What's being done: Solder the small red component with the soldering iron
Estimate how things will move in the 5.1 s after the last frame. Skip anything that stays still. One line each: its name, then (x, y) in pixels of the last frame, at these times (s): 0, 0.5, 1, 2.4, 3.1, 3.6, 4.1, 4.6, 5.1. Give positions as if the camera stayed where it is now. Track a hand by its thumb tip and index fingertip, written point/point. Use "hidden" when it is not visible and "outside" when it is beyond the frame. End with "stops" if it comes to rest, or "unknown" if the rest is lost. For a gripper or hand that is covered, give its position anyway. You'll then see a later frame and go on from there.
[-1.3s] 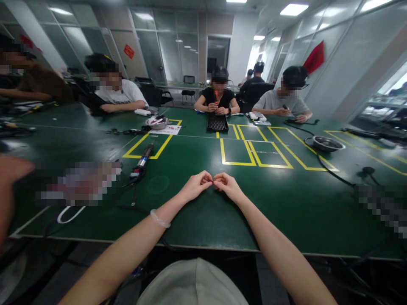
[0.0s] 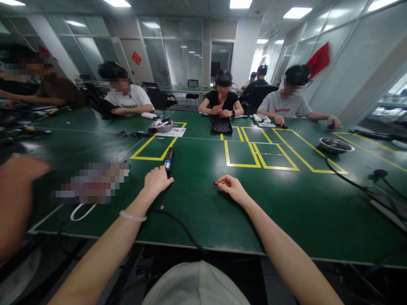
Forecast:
black corded soldering iron with blue label: (167, 166) (210, 171) (215, 173) (214, 172) (166, 165) (146, 164) stops
small red component: (216, 184) (217, 184) (216, 185) (212, 183) hidden hidden (146, 175) (144, 174) (155, 167)
left hand: (173, 178)/(164, 172) (211, 186)/(205, 178) (215, 189)/(210, 181) (214, 185)/(210, 173) (169, 173)/(163, 167) (148, 173)/(144, 168) (148, 175)/(143, 172) (147, 174)/(143, 173) (158, 167)/(156, 166)

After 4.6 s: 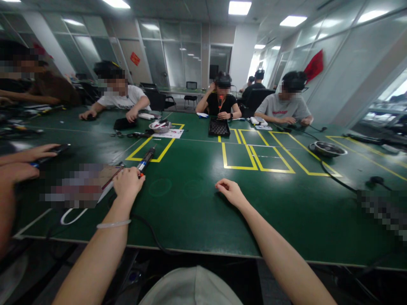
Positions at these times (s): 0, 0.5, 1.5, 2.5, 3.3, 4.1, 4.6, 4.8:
black corded soldering iron with blue label: (142, 167) (142, 166) (142, 166) (142, 166) (141, 168) (201, 172) (214, 176) (214, 176)
small red component: (141, 175) (152, 169) (215, 185) (215, 184) (214, 185) stops
left hand: (143, 175)/(139, 175) (155, 169)/(153, 168) (215, 181)/(216, 183) (212, 188)/(216, 182) (145, 178)/(136, 174) (204, 186)/(198, 174) (214, 192)/(211, 176) (214, 192)/(211, 176)

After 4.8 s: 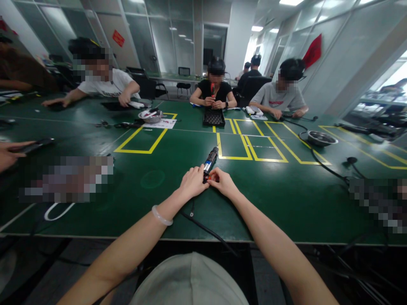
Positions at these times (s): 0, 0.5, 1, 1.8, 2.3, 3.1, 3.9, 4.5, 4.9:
black corded soldering iron with blue label: (207, 167) (207, 166) (206, 165) (148, 159) (135, 159) stops
small red component: (209, 178) (207, 177) (207, 176) hidden hidden (133, 168) (172, 162) (209, 172) (208, 175)
left hand: (208, 183)/(205, 166) (209, 180)/(207, 165) (208, 178)/(207, 165) (152, 168)/(148, 160) (139, 170)/(132, 164) (136, 169)/(129, 168) (175, 165)/(173, 164) (208, 174)/(212, 171) (209, 177)/(212, 179)

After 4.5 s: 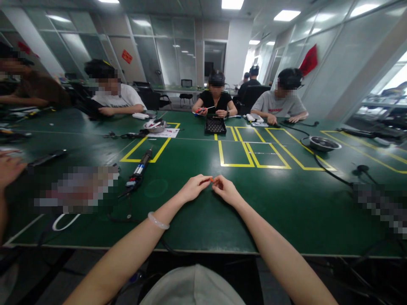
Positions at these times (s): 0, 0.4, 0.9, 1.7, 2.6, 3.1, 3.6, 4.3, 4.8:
black corded soldering iron with blue label: (139, 169) (139, 169) (139, 169) (139, 169) (156, 170) (203, 172) (212, 173) stops
left hand: (210, 182)/(214, 179) (211, 185)/(214, 187) (210, 185)/(211, 183) (183, 172)/(184, 165) (162, 181)/(153, 177) (205, 186)/(201, 176) (211, 189)/(210, 173) stops

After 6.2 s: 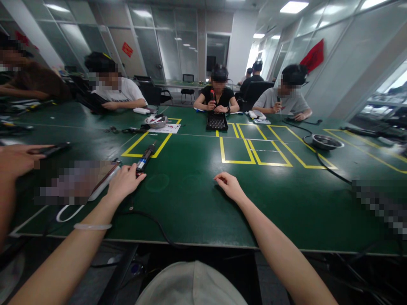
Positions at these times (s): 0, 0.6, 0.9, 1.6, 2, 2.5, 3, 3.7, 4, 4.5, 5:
black corded soldering iron with blue label: (141, 164) (140, 163) (138, 164) (138, 164) (138, 164) (138, 164) (138, 164) (141, 164) (155, 165) (198, 166) (208, 168)
small red component: hidden (139, 174) (132, 168) (213, 178) stops
left hand: (145, 173)/(137, 168) (142, 175)/(135, 173) (138, 169)/(135, 168) (213, 178)/(217, 176) (212, 179)/(212, 178) (211, 183)/(212, 179) (182, 170)/(181, 165) (146, 175)/(136, 173) (160, 177)/(152, 173) (200, 183)/(195, 175) (209, 185)/(206, 176)

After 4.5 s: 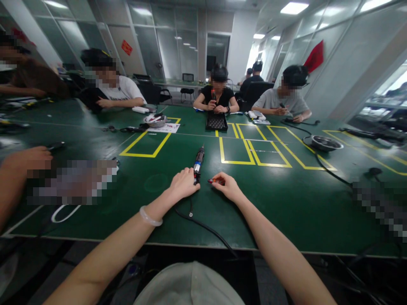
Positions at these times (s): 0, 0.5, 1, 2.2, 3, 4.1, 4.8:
black corded soldering iron with blue label: (197, 167) (207, 169) (207, 169) (206, 169) (155, 167) (135, 164) (135, 164)
small red component: (211, 181) (212, 181) (211, 180) (209, 180) (154, 178) (136, 171) (213, 180)
left hand: (199, 184)/(194, 175) (209, 186)/(205, 176) (208, 186)/(204, 174) (210, 181)/(204, 172) (158, 178)/(152, 168) (140, 171)/(136, 172) (214, 177)/(218, 181)

